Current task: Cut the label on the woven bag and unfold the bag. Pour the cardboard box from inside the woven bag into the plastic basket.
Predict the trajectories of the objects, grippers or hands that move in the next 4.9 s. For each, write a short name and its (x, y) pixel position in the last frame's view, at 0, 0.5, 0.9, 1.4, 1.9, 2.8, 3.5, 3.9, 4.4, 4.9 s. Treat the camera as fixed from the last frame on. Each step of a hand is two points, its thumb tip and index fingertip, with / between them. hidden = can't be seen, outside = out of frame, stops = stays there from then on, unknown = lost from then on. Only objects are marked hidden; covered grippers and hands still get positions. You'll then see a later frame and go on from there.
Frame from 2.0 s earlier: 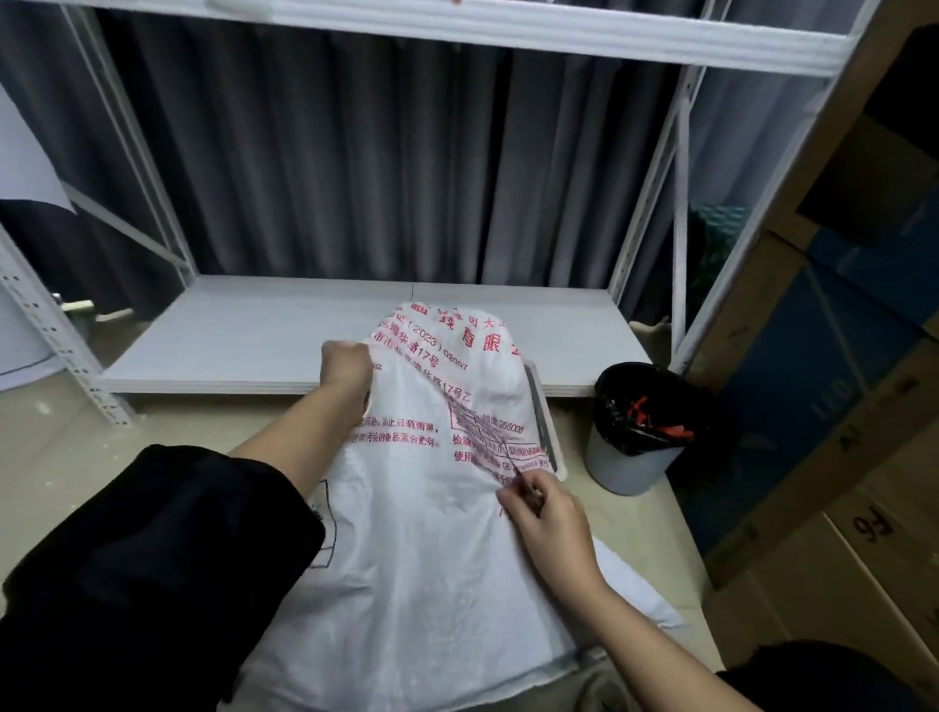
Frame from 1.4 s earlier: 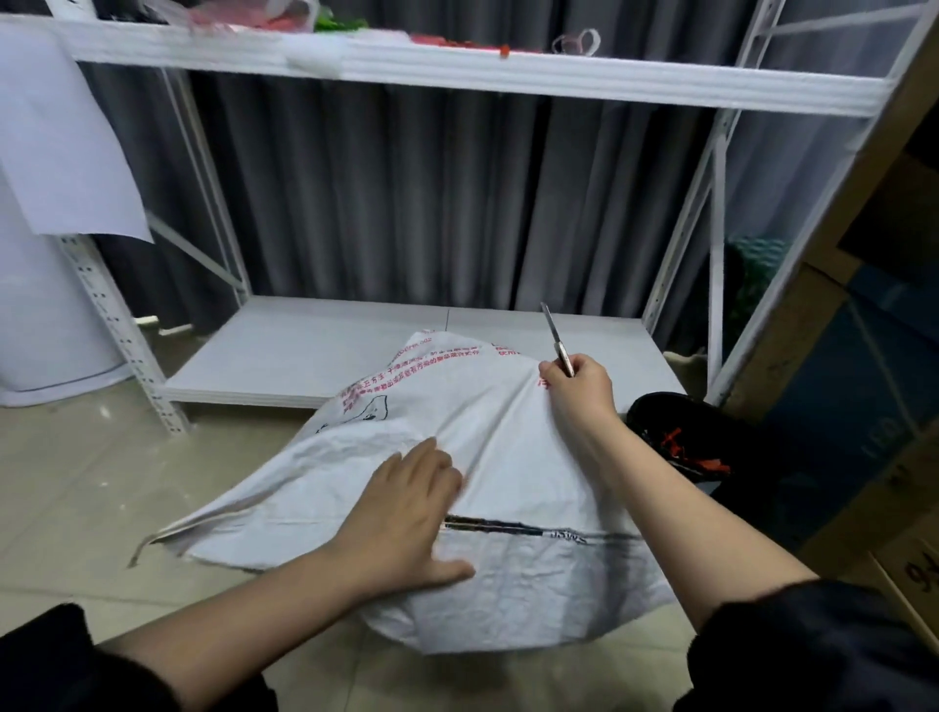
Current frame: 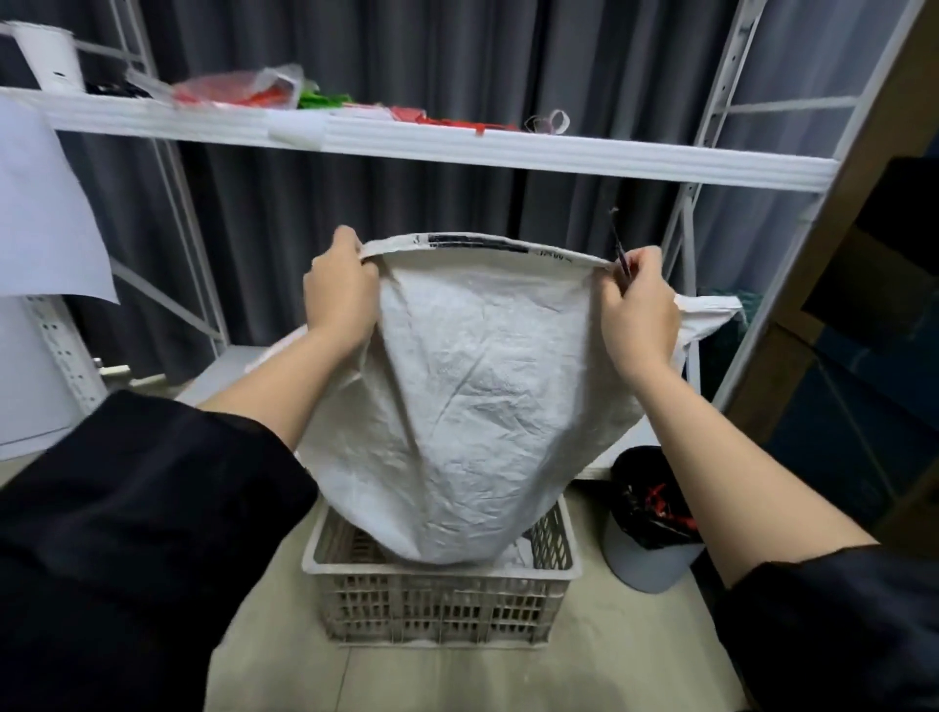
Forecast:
white woven bag with red and blue print: (469, 389) (460, 426) (467, 435) (449, 468) (453, 479) (471, 382) (477, 417) (473, 471) (471, 456) (457, 441)
metal utility knife with red end: (624, 264) (579, 307) (586, 326) (579, 464) (564, 448) (608, 282) (619, 310) (601, 346) (594, 393) (585, 367)
left hand: (352, 269)/(356, 266) (361, 297)/(364, 301) (361, 343)/(390, 296) (396, 382)/(413, 374) (429, 480)/(406, 439) (395, 291)/(395, 281) (409, 318)/(373, 289) (430, 388)/(429, 355) (403, 351)/(405, 352) (387, 353)/(385, 331)
right hand: (608, 273)/(621, 275) (570, 308)/(577, 304) (577, 325)/(592, 320) (569, 437)/(558, 437) (526, 401)/(585, 427) (588, 267)/(584, 267) (594, 301)/(599, 292) (568, 353)/(565, 347) (543, 382)/(579, 363) (556, 384)/(563, 378)

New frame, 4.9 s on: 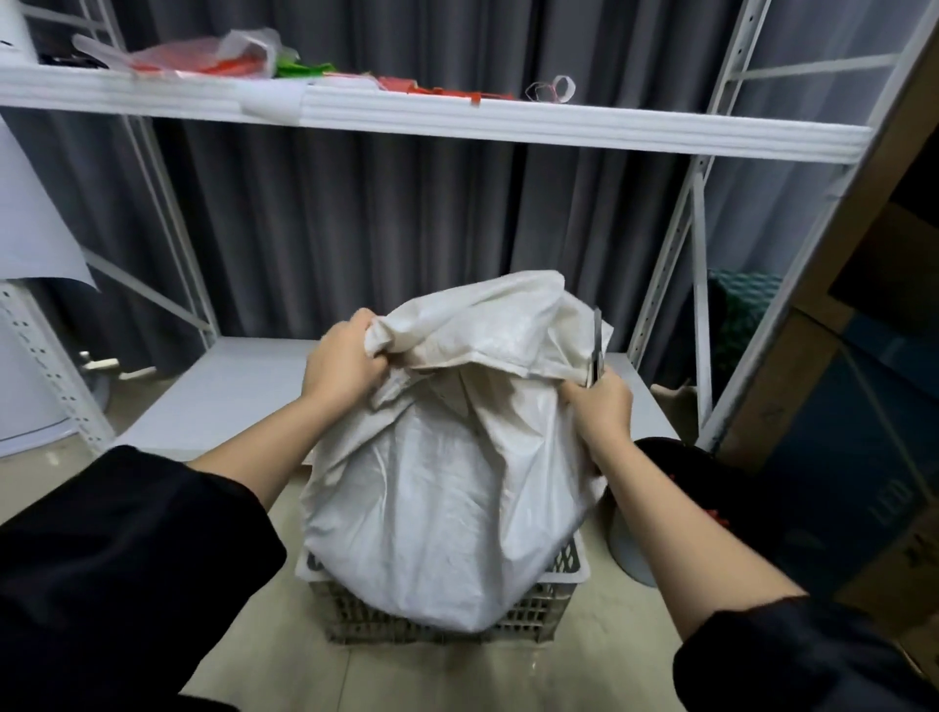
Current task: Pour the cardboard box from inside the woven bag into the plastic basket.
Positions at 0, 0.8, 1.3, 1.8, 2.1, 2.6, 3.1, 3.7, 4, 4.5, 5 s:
white woven bag with red and blue print: (455, 448) (469, 381) (467, 447) (452, 472) (452, 482) (454, 476) (451, 491) (461, 373) (461, 371) (465, 427) (478, 451)
metal utility knife with red end: (596, 364) (681, 290) (627, 317) (568, 419) (576, 428) (612, 400) (565, 440) (614, 239) (635, 214) (619, 297) (636, 438)
left hand: (376, 353)/(374, 328) (372, 297)/(376, 243) (375, 412)/(411, 361) (403, 415)/(397, 403) (409, 449)/(415, 341) (393, 384)/(403, 372) (401, 398)/(415, 387) (368, 254)/(381, 240) (361, 235)/(373, 212) (402, 397)/(391, 341) (416, 436)/(413, 360)
right hand: (564, 383)/(570, 376) (636, 302)/(652, 273) (569, 323)/(579, 292) (551, 436)/(562, 416) (555, 433)/(558, 408) (560, 424)/(568, 350) (530, 460)/(559, 426) (583, 254)/(591, 270) (601, 229)/(604, 235) (603, 307)/(603, 294) (611, 455)/(602, 394)

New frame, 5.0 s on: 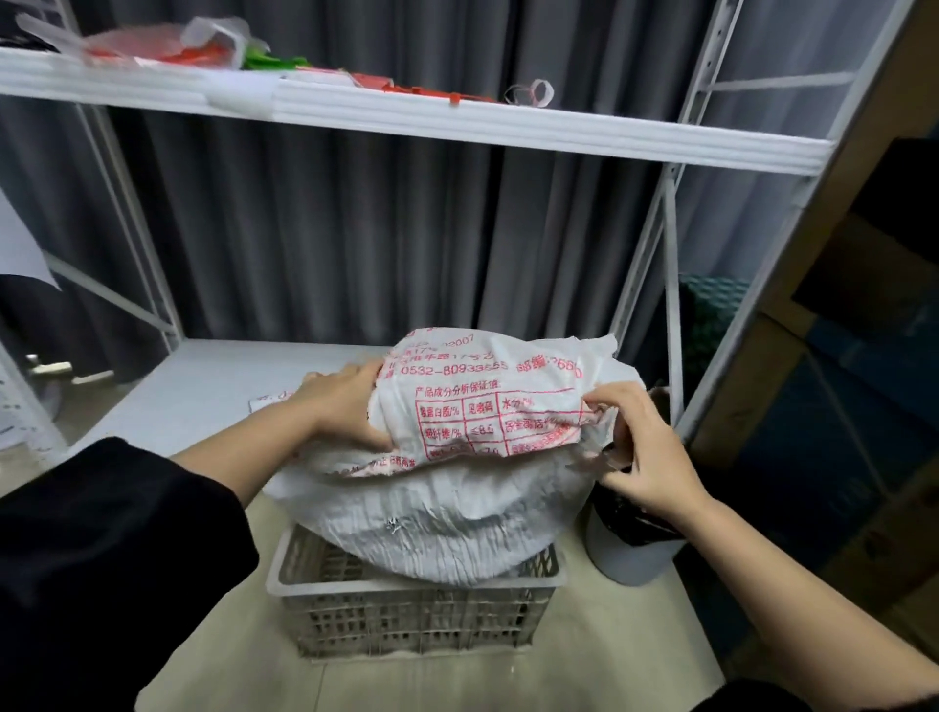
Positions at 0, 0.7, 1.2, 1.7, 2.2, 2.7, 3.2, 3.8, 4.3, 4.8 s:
white woven bag with red and blue print: (458, 458) (444, 451) (428, 394) (435, 357) (455, 426) (480, 443) (454, 446) (471, 457) (414, 338) (420, 325)
metal utility knife with red end: (616, 443) (555, 415) (587, 320) (607, 271) (587, 387) (598, 418) (575, 390) (594, 420) (598, 263) (606, 232)
left hand: (394, 444)/(390, 365) (357, 446)/(347, 381) (302, 285)/(304, 268) (275, 244)/(272, 203) (378, 388)/(373, 330) (406, 399)/(404, 374) (359, 399)/(387, 385) (389, 459)/(369, 431) (292, 226)/(270, 201) (278, 186)/(261, 153)
right hand: (591, 461)/(582, 399) (526, 415)/(536, 389) (556, 319)/(571, 297) (586, 272)/(608, 229) (570, 387)/(570, 341) (566, 439)/(553, 354) (534, 418)/(554, 313) (555, 418)/(584, 394) (551, 271)/(590, 245) (562, 238)/(615, 206)

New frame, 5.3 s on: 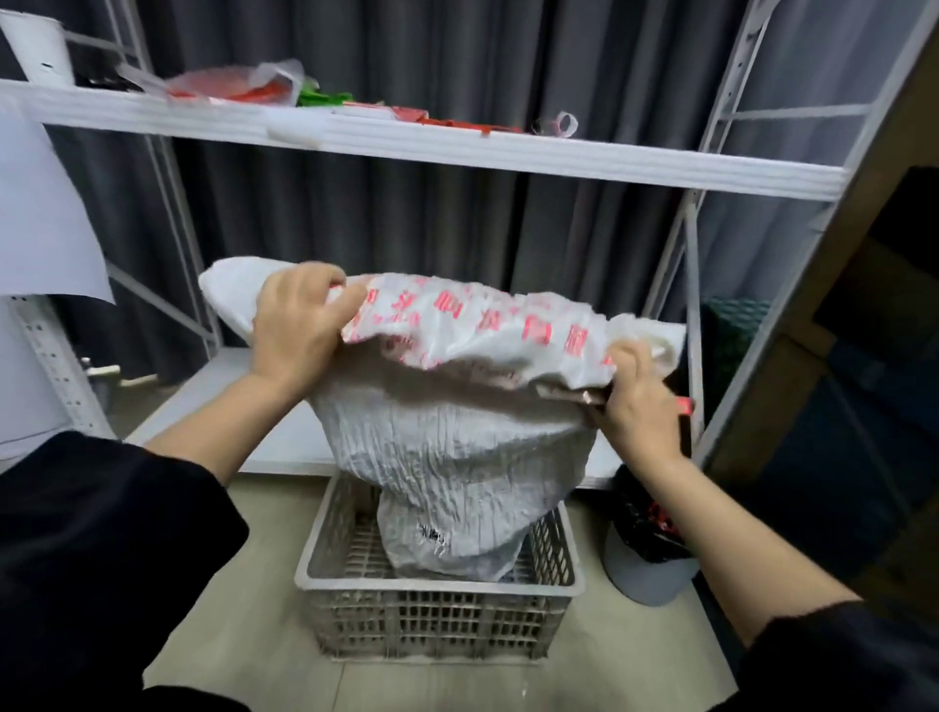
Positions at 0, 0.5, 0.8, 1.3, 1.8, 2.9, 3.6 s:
white woven bag with red and blue print: (458, 396) (457, 398) (446, 444) (455, 459) (475, 478) (420, 435) (447, 282)
metal utility knife with red end: (609, 398) (606, 389) (584, 443) (579, 401) (570, 438) (555, 416) (678, 238)
left hand: (347, 289)/(344, 287) (332, 308)/(355, 296) (342, 377)/(356, 369) (370, 405)/(381, 408) (406, 472)/(403, 435) (329, 354)/(318, 367) (310, 188)/(292, 181)
right hand: (590, 392)/(603, 355) (606, 389)/(602, 355) (586, 445)/(571, 415) (535, 427)/(539, 365) (534, 454)/(543, 403) (531, 421)/(537, 409) (640, 248)/(641, 241)

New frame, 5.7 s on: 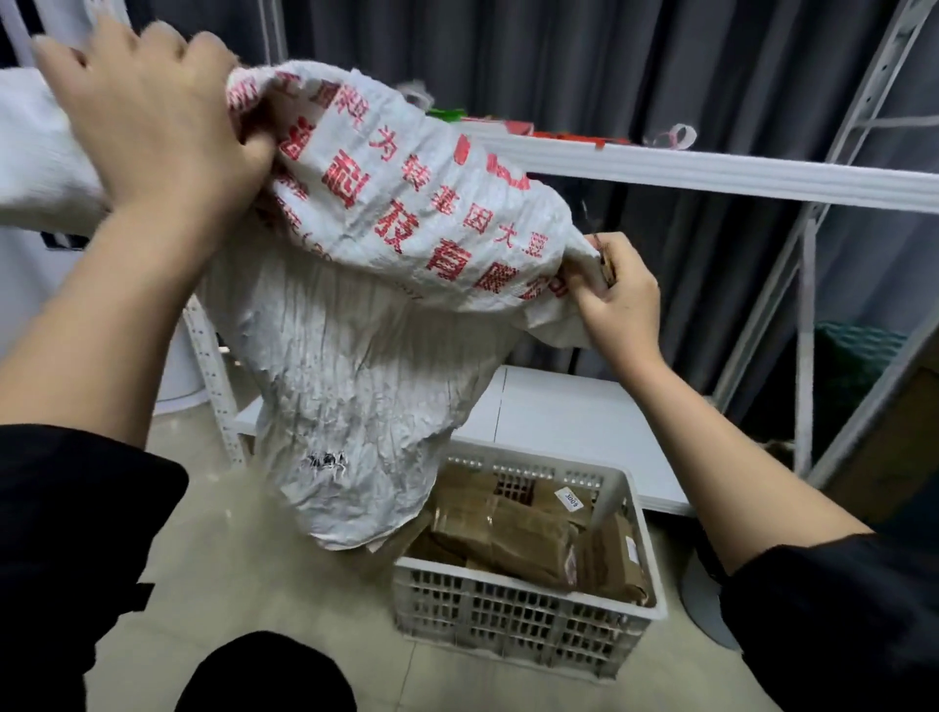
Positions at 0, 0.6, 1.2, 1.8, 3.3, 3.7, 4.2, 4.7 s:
white woven bag with red and blue print: (374, 272) (410, 307) (431, 371) (451, 387) (392, 422) (427, 422) (443, 443) (424, 393)
metal utility knife with red end: (603, 264) (599, 285) (544, 339) (552, 376) (459, 412) (497, 396) (523, 436) (506, 431)
left hand: (266, 110)/(218, 92) (279, 245)/(261, 206) (338, 307)/(335, 290) (391, 393)/(395, 315) (308, 338)/(304, 337) (350, 421)/(336, 365) (411, 517)/(428, 401) (358, 409)/(379, 393)
right hand: (574, 271)/(575, 255) (583, 294)/(592, 278) (483, 378)/(497, 286) (539, 345)/(520, 343) (425, 457)/(436, 403) (482, 406)/(483, 373) (480, 408)/(478, 406) (469, 466)/(459, 383)

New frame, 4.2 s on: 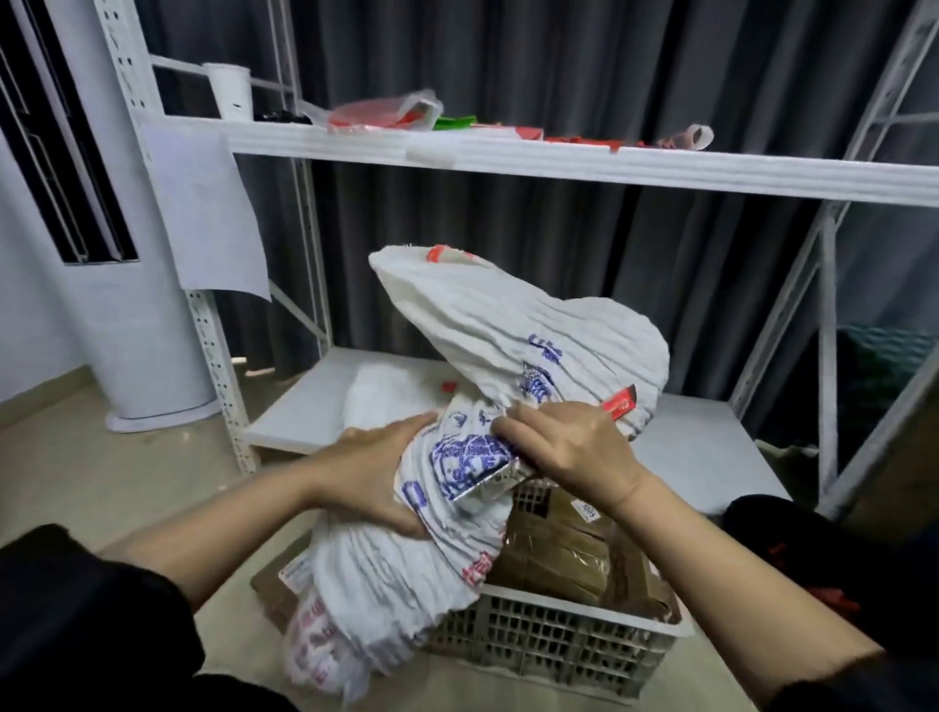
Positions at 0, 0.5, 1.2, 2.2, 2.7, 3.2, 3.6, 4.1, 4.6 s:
white woven bag with red and blue print: (462, 455) (442, 403) (415, 428) (298, 424) (256, 426) (230, 455) (244, 456) (303, 532) (304, 536)
metal utility knife with red end: (546, 448) (528, 442) (539, 451) (406, 466) (357, 469) (326, 470) (315, 486) (350, 515) (359, 542)
left hand: (431, 533)/(446, 412) (374, 421)/(395, 404) (331, 392)/(347, 360) (212, 437)/(245, 430) (276, 487)/(271, 463) (181, 484)/(188, 483) (208, 500)/(211, 489) (246, 577)/(218, 589) (329, 576)/(329, 562)
right hand: (500, 419)/(499, 416) (490, 480)/(478, 393) (523, 465)/(511, 442) (372, 431)/(377, 435) (313, 434)/(335, 436) (300, 457)/(311, 442) (292, 473)/(300, 462) (332, 509)/(334, 504) (345, 532)/(344, 530)

